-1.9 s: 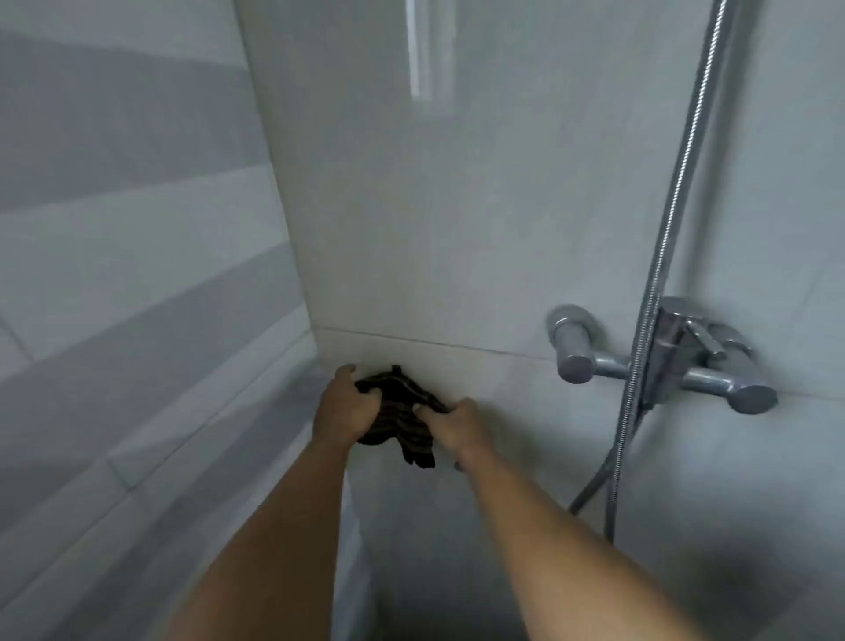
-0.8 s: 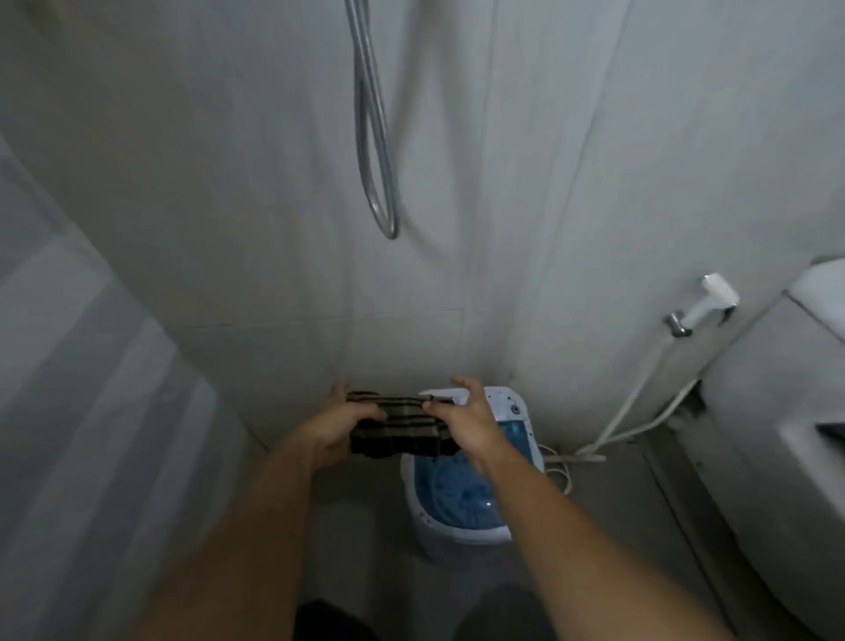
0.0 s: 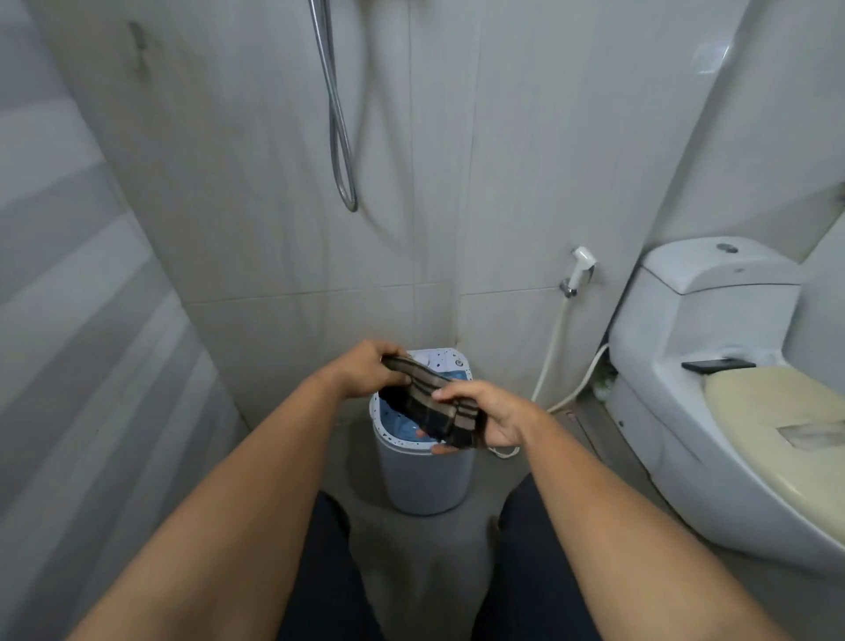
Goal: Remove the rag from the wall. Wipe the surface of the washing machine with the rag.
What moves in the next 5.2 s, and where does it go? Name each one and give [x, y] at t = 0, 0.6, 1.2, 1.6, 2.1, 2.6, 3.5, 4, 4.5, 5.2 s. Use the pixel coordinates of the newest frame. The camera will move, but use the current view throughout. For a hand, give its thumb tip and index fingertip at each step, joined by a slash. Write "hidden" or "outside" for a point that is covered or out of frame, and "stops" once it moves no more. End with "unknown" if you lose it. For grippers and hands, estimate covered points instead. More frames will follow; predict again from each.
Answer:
dark striped rag: [430, 402] [413, 368] [386, 357] [386, 354] [386, 350] [386, 347] [376, 370] [392, 367] [395, 365] [400, 355]
left hand: [403, 385]/[409, 375] [364, 408]/[359, 414] [371, 411]/[375, 409] stops
right hand: [433, 405]/[416, 404] [414, 358]/[415, 360] [398, 373]/[393, 360] [389, 373]/[387, 357] [391, 358]/[393, 344] [392, 353]/[392, 343] [391, 374]/[380, 363] [399, 373]/[398, 363] [401, 372]/[402, 362] [415, 359]/[413, 353]

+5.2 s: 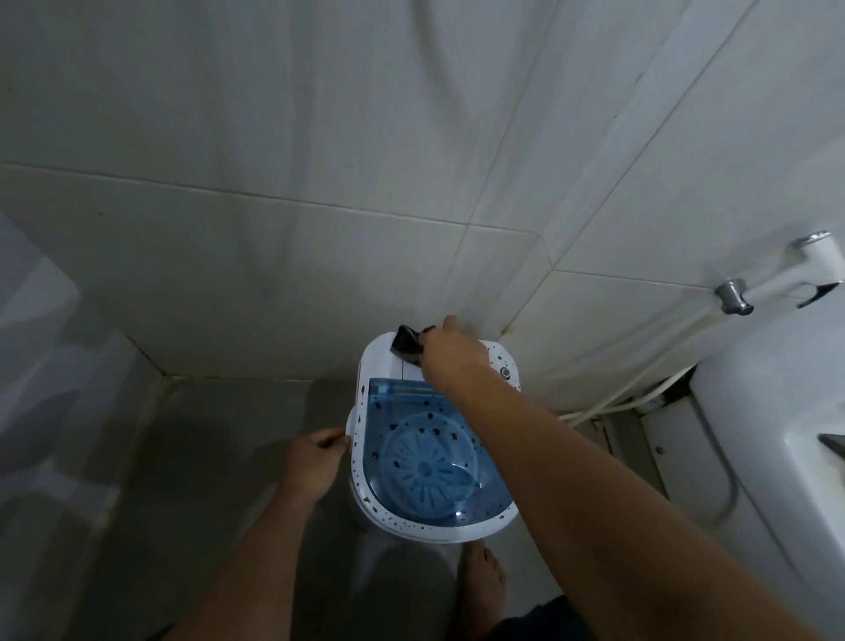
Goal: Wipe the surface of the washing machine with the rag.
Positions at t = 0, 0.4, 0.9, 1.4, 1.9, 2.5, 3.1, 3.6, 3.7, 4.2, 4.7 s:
dark striped rag: [413, 345] [404, 377] [478, 351] [489, 336] [501, 344] [494, 355] [505, 356] [513, 361] [525, 381] [527, 397] [554, 417]
right hand: [440, 362]/[436, 344] [426, 403]/[422, 381] [488, 365]/[486, 348] [498, 350]/[492, 333] [509, 363]/[510, 338] [509, 369]/[504, 343] [514, 371]/[507, 351] [524, 381]/[517, 371] [538, 396]/[536, 397] [536, 408]/[530, 382] [565, 431]/[562, 402]

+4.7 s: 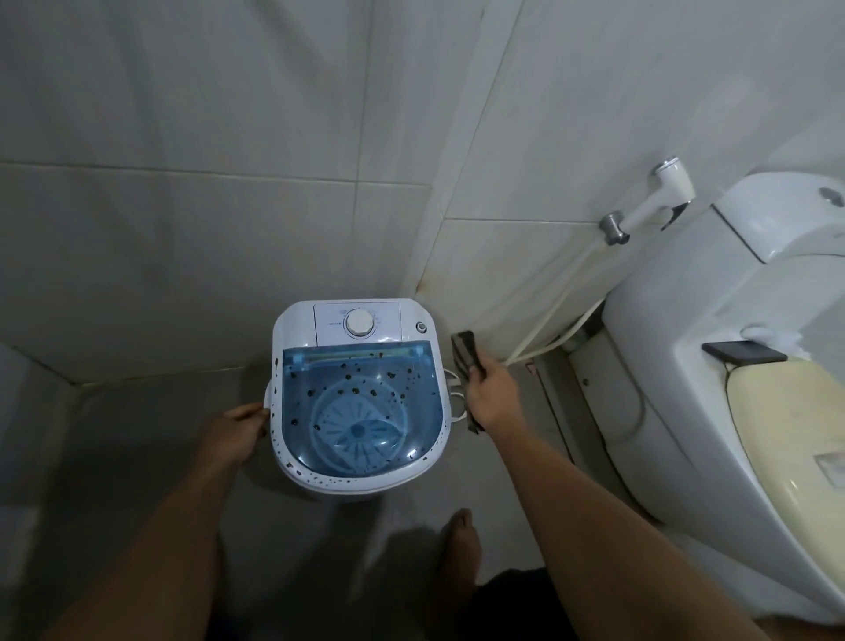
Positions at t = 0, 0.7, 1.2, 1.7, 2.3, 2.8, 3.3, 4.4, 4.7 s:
dark striped rag: [467, 361] [460, 394] [431, 486] [378, 485] [352, 482] [358, 490] [286, 473] [260, 393] [246, 393]
left hand: [268, 412]/[269, 410] [268, 415]/[266, 410] [270, 417]/[268, 410] [268, 407]/[276, 408] [263, 401]/[274, 416] [254, 395]/[277, 414] [241, 386]/[278, 410] [194, 382]/[245, 402] [187, 384]/[236, 405]
right hand: [478, 372]/[475, 346] [459, 405]/[469, 374] [424, 498]/[455, 455] [380, 516]/[385, 465] [357, 523]/[353, 472] [370, 531]/[352, 476] [312, 516]/[286, 468] [292, 404]/[262, 373] [270, 391]/[243, 373]

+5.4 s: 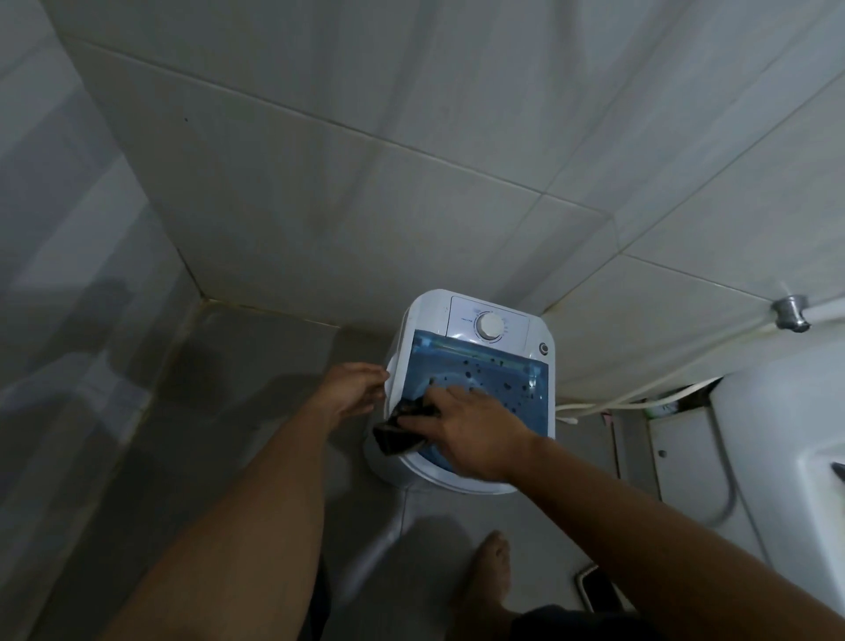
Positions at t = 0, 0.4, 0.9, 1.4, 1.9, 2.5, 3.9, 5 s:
dark striped rag: [403, 428] [388, 403] [441, 341] [442, 399] [428, 388] [441, 384] [370, 461] [489, 457]
right hand: [431, 443]/[400, 415] [419, 430]/[393, 395] [459, 361]/[451, 324] [463, 427]/[449, 390] [442, 420]/[436, 379] [448, 420]/[447, 381] [381, 509]/[381, 449] [485, 501]/[494, 457]

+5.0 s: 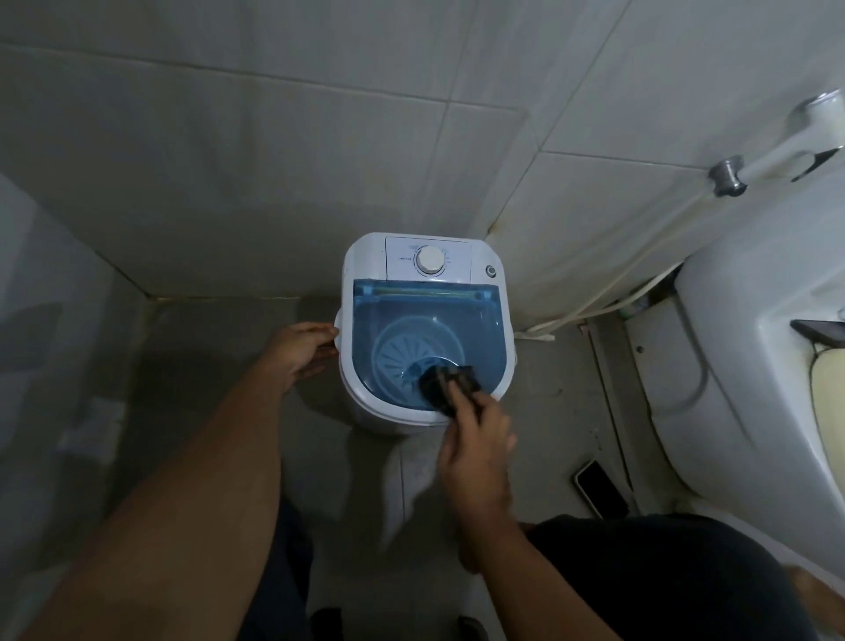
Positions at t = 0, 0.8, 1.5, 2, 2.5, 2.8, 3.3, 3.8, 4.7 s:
dark striped rag: [449, 387] [390, 384] [432, 374] [348, 405] [353, 304] [319, 359] [336, 328] [318, 290] [331, 296]
left hand: [340, 332]/[341, 330] [340, 331]/[341, 329] [340, 331]/[340, 330] [340, 332]/[341, 332] [291, 283]/[329, 323] [283, 283]/[321, 329] [280, 286]/[327, 328] [266, 291]/[310, 336] [338, 335]/[339, 335]
right hand: [452, 429]/[453, 386] [405, 425]/[399, 383] [447, 411]/[444, 375] [375, 447]/[349, 407] [377, 335]/[363, 301] [350, 390]/[324, 356] [371, 343]/[347, 312] [345, 321]/[323, 288] [363, 306]/[340, 283]

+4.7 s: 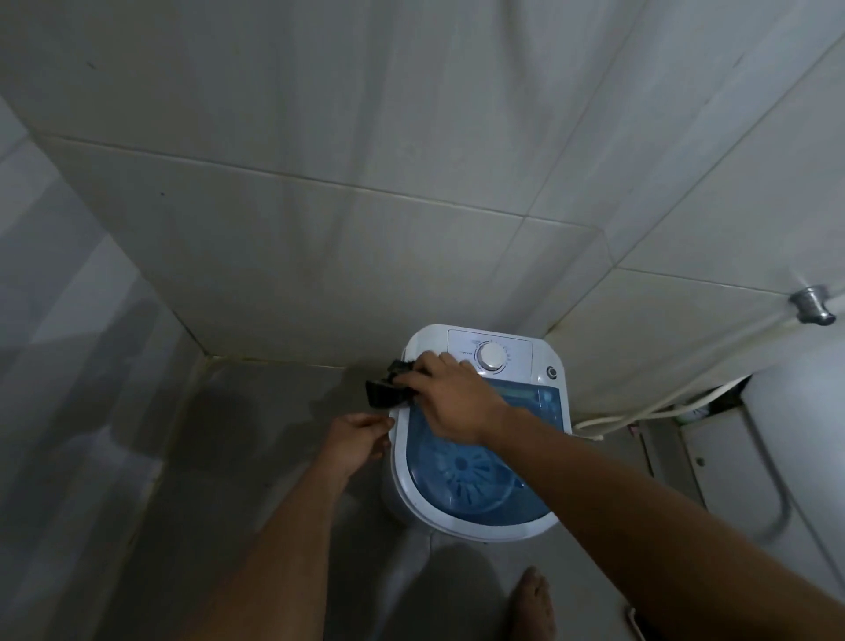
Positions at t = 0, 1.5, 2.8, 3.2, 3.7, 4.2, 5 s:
dark striped rag: [392, 386] [417, 309] [404, 346] [404, 340] [421, 326] [393, 338] [378, 441]
left hand: [393, 427]/[395, 427] [395, 423]/[394, 420] [394, 422]/[393, 420] [395, 422]/[393, 423] [393, 424]/[392, 423] [346, 421]/[373, 423] [379, 423]/[382, 424]
right hand: [423, 400]/[401, 373] [430, 333]/[420, 300] [423, 377]/[410, 340] [422, 354]/[419, 340] [435, 320]/[433, 305] [414, 340]/[407, 322] [411, 459]/[390, 431]

